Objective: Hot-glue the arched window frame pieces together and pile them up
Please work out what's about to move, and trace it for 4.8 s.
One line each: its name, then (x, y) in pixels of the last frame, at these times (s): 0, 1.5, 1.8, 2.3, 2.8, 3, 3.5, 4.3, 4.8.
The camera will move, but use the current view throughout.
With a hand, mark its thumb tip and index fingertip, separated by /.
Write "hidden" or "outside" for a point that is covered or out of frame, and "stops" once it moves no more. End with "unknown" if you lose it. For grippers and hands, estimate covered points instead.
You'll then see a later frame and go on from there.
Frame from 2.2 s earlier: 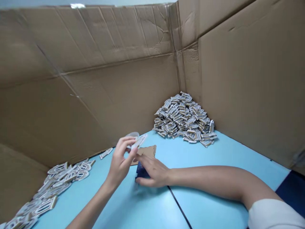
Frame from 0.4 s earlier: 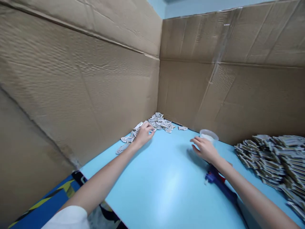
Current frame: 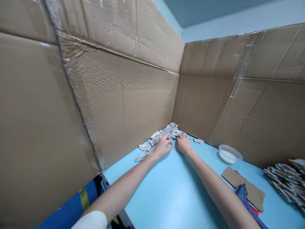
white arched window frame: hidden (215, 200) (216, 200) (217, 201) (218, 200) (218, 202) (220, 201) (224, 202) (219, 204)
small translucent window pane: hidden hidden hidden hidden hidden hidden (221, 192) (227, 210) (220, 204)
left hand: (174, 144)/(171, 143) (223, 175)/(219, 177) (231, 154)/(228, 150) (228, 155)/(225, 150) (231, 155)/(228, 150) (236, 153)/(231, 148) (224, 187)/(217, 188) (225, 208)/(228, 195) (220, 194)/(219, 194)
right hand: (174, 141)/(175, 137) outside/(218, 225) outside/(217, 223) outside outside outside outside/(223, 215) outside/(227, 196) outside/(224, 216)

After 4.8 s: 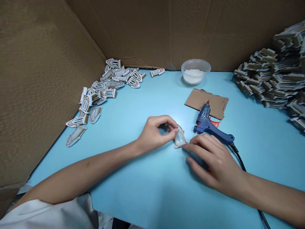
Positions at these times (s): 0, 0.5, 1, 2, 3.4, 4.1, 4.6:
blue hot glue gun: (207, 125) (207, 125) (207, 125) (216, 129) (207, 130) (206, 131) (207, 129)
left hand: (179, 130)/(178, 130) (180, 132)/(181, 132) (178, 131)/(180, 130) (169, 117)/(173, 115) (177, 136)/(174, 126) (178, 136)/(174, 126) (178, 138)/(174, 127)
right hand: (191, 157)/(183, 149) (190, 157)/(181, 148) (191, 157)/(181, 146) (206, 136)/(208, 110) (201, 136)/(206, 106) (201, 138)/(209, 127) (203, 136)/(219, 129)

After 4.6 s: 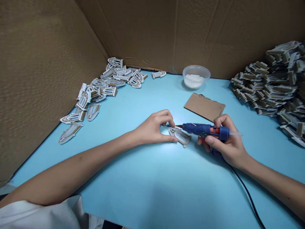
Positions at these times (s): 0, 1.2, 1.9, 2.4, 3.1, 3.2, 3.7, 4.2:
right hand: (202, 138)/(217, 132) (202, 136)/(212, 130) (202, 136)/(211, 131) (201, 136)/(211, 130) (203, 136)/(213, 129) (203, 135)/(212, 129) (203, 136)/(210, 129) (202, 137)/(209, 130)

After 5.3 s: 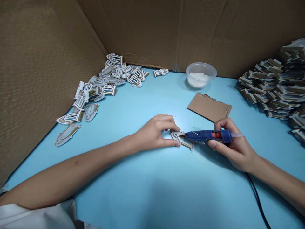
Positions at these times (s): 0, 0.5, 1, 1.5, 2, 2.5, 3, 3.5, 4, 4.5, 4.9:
blue hot glue gun: (208, 136) (207, 136) (207, 135) (207, 136) (220, 132) (223, 119) (219, 122) (217, 126) (210, 137) (208, 137) (208, 137)
white arched window frame: (183, 140) (183, 140) (183, 140) (183, 140) (185, 140) (188, 140) (183, 148) (188, 154) (186, 142) stops
small translucent window pane: (184, 141) (185, 140) (185, 140) (184, 141) (186, 141) (189, 141) (184, 147) (187, 153) (184, 142) stops
left hand: (181, 146)/(181, 133) (182, 146)/(181, 133) (182, 147)/(181, 133) (182, 146)/(180, 133) (183, 148)/(181, 134) (177, 149)/(196, 139) (175, 142)/(190, 138) (178, 150)/(187, 141) (178, 150)/(176, 137) stops
right hand: (208, 141)/(216, 135) (208, 140)/(215, 135) (207, 140)/(215, 134) (208, 141)/(216, 135) (222, 135)/(230, 130) (227, 117)/(232, 119) (221, 122)/(228, 122) (219, 126)/(226, 125) (213, 142)/(219, 135) (210, 140)/(215, 134) (209, 139)/(215, 133)

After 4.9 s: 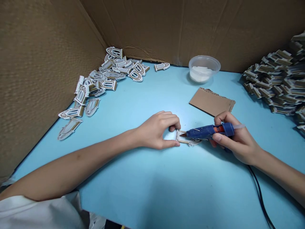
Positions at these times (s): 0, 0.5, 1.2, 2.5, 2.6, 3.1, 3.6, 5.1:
blue hot glue gun: (210, 132) (210, 132) (233, 113) (218, 120) (219, 120) (218, 121) (218, 120) (203, 129)
white arched window frame: (188, 138) (188, 139) (186, 142) (188, 140) (188, 140) (188, 140) (188, 140) (181, 136)
left hand: (180, 146)/(177, 133) (181, 146)/(178, 133) (178, 141)/(182, 132) (180, 128)/(173, 132) (179, 126)/(174, 131) (178, 124)/(167, 130) (177, 120)/(174, 125) (183, 125)/(178, 123)
right hand: (211, 134)/(217, 129) (211, 135)/(217, 128) (235, 114)/(242, 113) (211, 126)/(226, 122) (211, 126)/(226, 122) (211, 127)/(225, 122) (211, 126)/(225, 122) (205, 133)/(209, 123)

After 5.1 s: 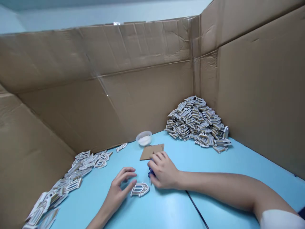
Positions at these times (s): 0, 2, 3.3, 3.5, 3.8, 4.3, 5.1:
blue hot glue gun: (151, 173) (157, 168) stops
white arched window frame: hidden hidden hidden (104, 157) (104, 159) (126, 187) (136, 190)
left hand: (136, 179)/(136, 180) (186, 126)/(188, 120) (76, 180)/(81, 184) (70, 180)/(77, 186) (73, 180)/(79, 185) (85, 182)/(90, 187) (142, 138)/(145, 136)
right hand: (153, 175)/(152, 167) (145, 204)/(140, 213) (103, 163)/(104, 156) (104, 160)/(105, 154) (105, 163)/(105, 158) (133, 187)/(131, 194) (147, 214)/(145, 212)

